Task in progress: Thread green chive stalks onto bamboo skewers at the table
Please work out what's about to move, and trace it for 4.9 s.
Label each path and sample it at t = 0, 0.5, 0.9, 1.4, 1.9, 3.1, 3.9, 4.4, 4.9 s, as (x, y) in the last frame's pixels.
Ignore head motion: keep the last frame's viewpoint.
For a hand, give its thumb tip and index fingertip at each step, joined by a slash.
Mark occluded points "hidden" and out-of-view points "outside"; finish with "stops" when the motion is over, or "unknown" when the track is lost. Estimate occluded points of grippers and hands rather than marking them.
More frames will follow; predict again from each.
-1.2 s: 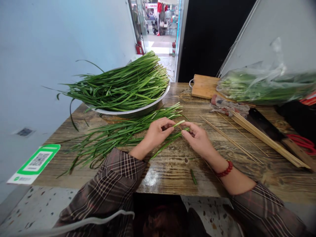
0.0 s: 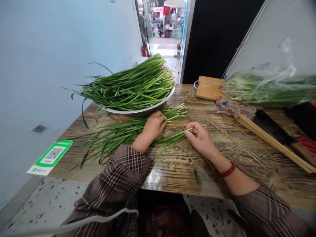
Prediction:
single green chive stalk: hidden (171, 122) (180, 123) (181, 124) (181, 124) (186, 128) hidden hidden hidden
single green chive stalk: hidden hidden hidden hidden hidden hidden hidden (168, 126) (177, 126)
left hand: (165, 123)/(167, 122) (166, 123)/(168, 123) (170, 128)/(176, 127) (178, 128)/(183, 126) (178, 127)/(183, 125) (181, 130)/(185, 130) (182, 135)/(183, 136) (164, 126)/(166, 126) (173, 125)/(173, 128)
right hand: (185, 131)/(187, 130) (185, 130)/(185, 127) (186, 130)/(184, 128) (186, 131)/(183, 128) (187, 131)/(183, 127) (188, 128)/(190, 124) (186, 129)/(186, 130) (184, 132)/(185, 134) (183, 132)/(182, 132)

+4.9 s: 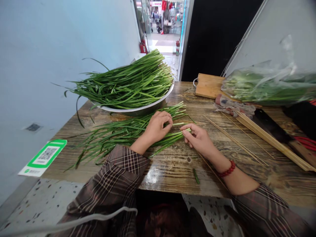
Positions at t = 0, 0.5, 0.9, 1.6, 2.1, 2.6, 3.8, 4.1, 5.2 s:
single green chive stalk: (175, 124) (179, 126) (179, 125) (180, 126) (183, 130) hidden hidden hidden hidden
left hand: (171, 124)/(172, 127) (176, 129)/(176, 131) (176, 128)/(177, 129) (177, 129)/(179, 130) (180, 130)/(183, 132) (171, 132)/(172, 129) (174, 123)/(174, 126) (173, 123)/(173, 126) (148, 121)/(143, 113)
right hand: (182, 131)/(181, 131) (184, 130)/(182, 129) (184, 130)/(181, 129) (183, 130)/(185, 120) (184, 130)/(185, 126) (181, 136)/(181, 135) (185, 130)/(183, 129) stops

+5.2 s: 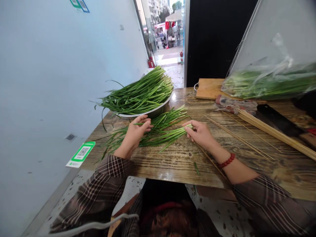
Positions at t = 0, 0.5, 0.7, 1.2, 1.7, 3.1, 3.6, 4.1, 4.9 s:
bamboo skewer: (206, 155) (206, 156) (206, 155) (205, 153) (205, 153) (204, 151) (204, 152) (201, 149) (196, 150)
small bunch of green chives: (173, 134) (171, 135) (172, 135) (172, 134) (174, 132) (175, 133) (175, 133) (168, 128) (175, 135)
left hand: (152, 121)/(149, 116) (153, 126)/(153, 124) (162, 125)/(162, 123) (163, 122)/(162, 124) (175, 122)/(175, 121) (178, 125)/(181, 125) (181, 126)/(183, 127) (177, 122)/(174, 128) (182, 131)/(183, 133)

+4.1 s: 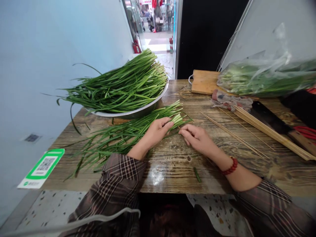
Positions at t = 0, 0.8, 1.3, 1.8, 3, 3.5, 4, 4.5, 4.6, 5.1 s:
bamboo skewer: (203, 155) (196, 155) (198, 159) (199, 161) (202, 162) (203, 161) (203, 161) (202, 161) stops
small bunch of green chives: (163, 130) (171, 138) (168, 141) (169, 140) (170, 141) stops
single green chive stalk: hidden hidden hidden (170, 120) (174, 124) (175, 125) (176, 128) (177, 130) hidden hidden
left hand: (175, 123)/(171, 130) (180, 134)/(180, 135) (155, 122)/(153, 120) (169, 124)/(168, 122) (175, 128)/(174, 126) (175, 130)/(174, 128) (175, 131)/(175, 130) (173, 129)/(176, 130) (167, 124)/(170, 124) (164, 126)/(165, 127)
right hand: (182, 131)/(181, 135) (182, 128)/(183, 132) (182, 129)/(182, 133) (180, 131)/(178, 129) (181, 132)/(176, 128) (181, 132)/(178, 123) unknown

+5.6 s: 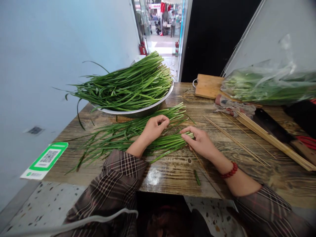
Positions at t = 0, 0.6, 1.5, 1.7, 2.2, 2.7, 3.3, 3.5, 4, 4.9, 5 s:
single green chive stalk: (172, 119) (177, 123) (179, 125) (179, 126) (182, 128) hidden hidden hidden hidden hidden hidden
single green chive stalk: hidden hidden hidden hidden hidden hidden (172, 125) (176, 128) (179, 130) stops
left hand: (169, 122)/(170, 124) (174, 126)/(176, 126) (175, 127)/(179, 127) (175, 128)/(179, 127) (176, 130)/(181, 129) (167, 123)/(169, 124) (166, 127)/(168, 126) (170, 127)/(171, 128) (176, 130)/(177, 131) (177, 128)/(178, 128) (176, 128)/(179, 128)
right hand: (182, 135)/(181, 135) (184, 132)/(182, 130) (183, 133)/(180, 129) (183, 133)/(180, 129) (183, 133)/(183, 123) (181, 141)/(183, 139) (182, 135)/(182, 132) stops

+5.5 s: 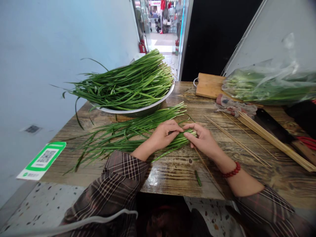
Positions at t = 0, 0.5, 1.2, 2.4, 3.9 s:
bamboo skewer: (205, 165) (203, 168) (203, 168) (203, 179) (203, 179)
thin green chive piece: hidden hidden (174, 123) (187, 127) (193, 119)
left hand: (179, 131)/(184, 133) (165, 120)/(170, 112) (167, 127)/(169, 126) (175, 122)/(178, 122) (169, 119)/(170, 123)
right hand: (184, 133)/(184, 128) (182, 142)/(183, 140) (182, 141)/(182, 138) (199, 124)/(194, 124) (201, 124)/(198, 123)

